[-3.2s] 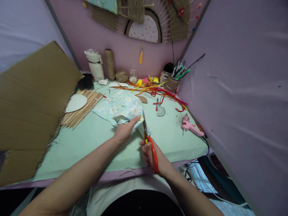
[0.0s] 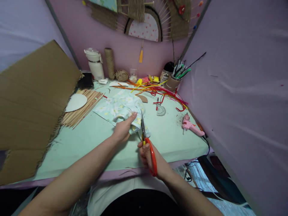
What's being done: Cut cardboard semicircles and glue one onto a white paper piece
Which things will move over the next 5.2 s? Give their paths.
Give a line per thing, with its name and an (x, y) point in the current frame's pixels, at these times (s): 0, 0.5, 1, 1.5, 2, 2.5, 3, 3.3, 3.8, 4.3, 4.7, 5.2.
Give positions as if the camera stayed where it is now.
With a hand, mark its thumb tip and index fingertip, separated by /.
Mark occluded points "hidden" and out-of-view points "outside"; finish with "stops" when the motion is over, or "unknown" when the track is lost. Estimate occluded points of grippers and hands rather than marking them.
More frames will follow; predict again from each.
red and yellow handled scissors: hidden (145, 139) (146, 139) (146, 139) (147, 140) (147, 139) (147, 139) (147, 139) (144, 142) (164, 124) (163, 131) (180, 143)
left hand: (138, 112)/(136, 109) (138, 113)/(135, 110) (139, 113)/(136, 111) (138, 113)/(134, 110) (140, 114)/(136, 111) (140, 115)/(137, 110) (140, 115)/(137, 110) (141, 115)/(137, 110) (132, 107)/(130, 104) (109, 98)/(113, 93) (108, 99)/(112, 94) (121, 105)/(124, 100)

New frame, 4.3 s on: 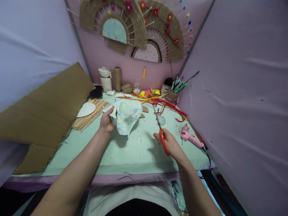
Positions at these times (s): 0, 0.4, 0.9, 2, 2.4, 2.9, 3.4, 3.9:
light blue floral fabric: (126, 115) (126, 113) (129, 117) (134, 118) (133, 132) (128, 110) (121, 128) (124, 126)
red and yellow handled scissors: (161, 131) (161, 138) (161, 141) stops
left hand: (115, 106)/(118, 103) (114, 107)/(118, 103) (124, 113)/(127, 109) (119, 138)/(126, 139) (130, 118)/(134, 110) (121, 96)/(123, 95) (121, 107)/(128, 102) (128, 127)/(129, 125)
right hand: (154, 134)/(159, 139) (163, 143)/(165, 143) (141, 130)/(142, 127) (147, 108)/(144, 110) (136, 115)/(137, 115) (139, 113)/(140, 109) (136, 135)/(136, 139) (137, 129)/(137, 129)

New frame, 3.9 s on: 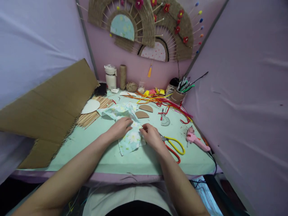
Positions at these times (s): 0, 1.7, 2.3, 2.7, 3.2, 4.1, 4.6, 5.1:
light blue floral fabric: (128, 125) (132, 119) (131, 125) (131, 124) (132, 125) (131, 125) (132, 129) (132, 131)
left hand: (132, 126)/(134, 124) (128, 127)/(130, 125) (124, 130)/(123, 124) (133, 135)/(128, 130) (126, 131)/(125, 128) (132, 139)/(132, 133) (128, 141)/(130, 129) (128, 132)/(129, 127)

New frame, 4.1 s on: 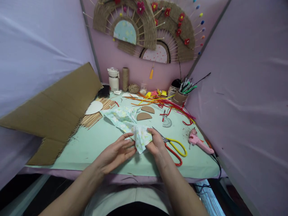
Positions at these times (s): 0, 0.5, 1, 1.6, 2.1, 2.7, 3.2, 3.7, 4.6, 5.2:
light blue floral fabric: (132, 126) (133, 130) (133, 131) (136, 133) (131, 132) (134, 129) (135, 129) (136, 130) (136, 125) (135, 126)
left hand: (133, 140)/(133, 134) (129, 142)/(131, 130) (129, 133)/(130, 128) (144, 121)/(146, 125) (140, 116)/(137, 116) (127, 125)/(124, 125) (131, 122)/(129, 113) (134, 128)/(135, 124) (139, 141)/(142, 139) (136, 144)/(139, 134)
right hand: (145, 129)/(140, 125) (148, 133)/(152, 131) (155, 145)/(154, 140) (150, 133)/(154, 128) (136, 140)/(134, 136) (148, 139)/(150, 132) (150, 141)/(151, 134) (153, 139)/(152, 134) (144, 131)/(147, 132) (142, 141)/(144, 130)

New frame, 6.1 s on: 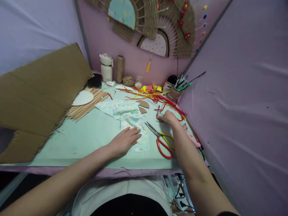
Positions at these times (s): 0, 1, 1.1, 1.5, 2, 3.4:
brown cardboard semicircle: (144, 104) (143, 111) (135, 125) (130, 139) (133, 141) (134, 141)
left hand: (137, 141)/(142, 136) (130, 138)/(132, 136) (125, 139)/(127, 137) (120, 141)/(123, 138) (119, 139)/(124, 134) (141, 162)/(145, 157)
right hand: (158, 117)/(165, 114) (143, 116)/(147, 106) (138, 130)/(139, 118) (137, 144)/(133, 133) (142, 146)/(137, 133) (157, 145)/(154, 141)

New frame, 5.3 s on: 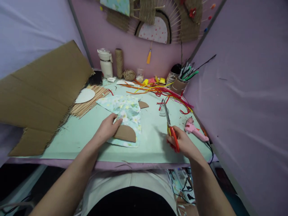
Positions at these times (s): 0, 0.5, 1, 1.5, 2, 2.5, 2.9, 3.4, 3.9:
light blue floral fabric: (127, 115) (124, 117) (119, 118) (116, 117) stops
red and yellow handled scissors: (170, 127) (164, 134) (155, 139) (144, 145) (134, 139) (136, 142) (138, 142) (138, 144) (137, 145)
brown cardboard semicircle: (125, 134) (120, 134) (113, 134) (107, 122) (102, 133) (102, 137) stops
left hand: (122, 119)/(118, 121) (123, 126)/(120, 124) (116, 126)/(116, 122) (113, 118)/(116, 118) (106, 124)/(110, 118) (106, 127)/(111, 120) stops
right hand: (167, 137)/(170, 135) (166, 141)/(164, 144) unknown

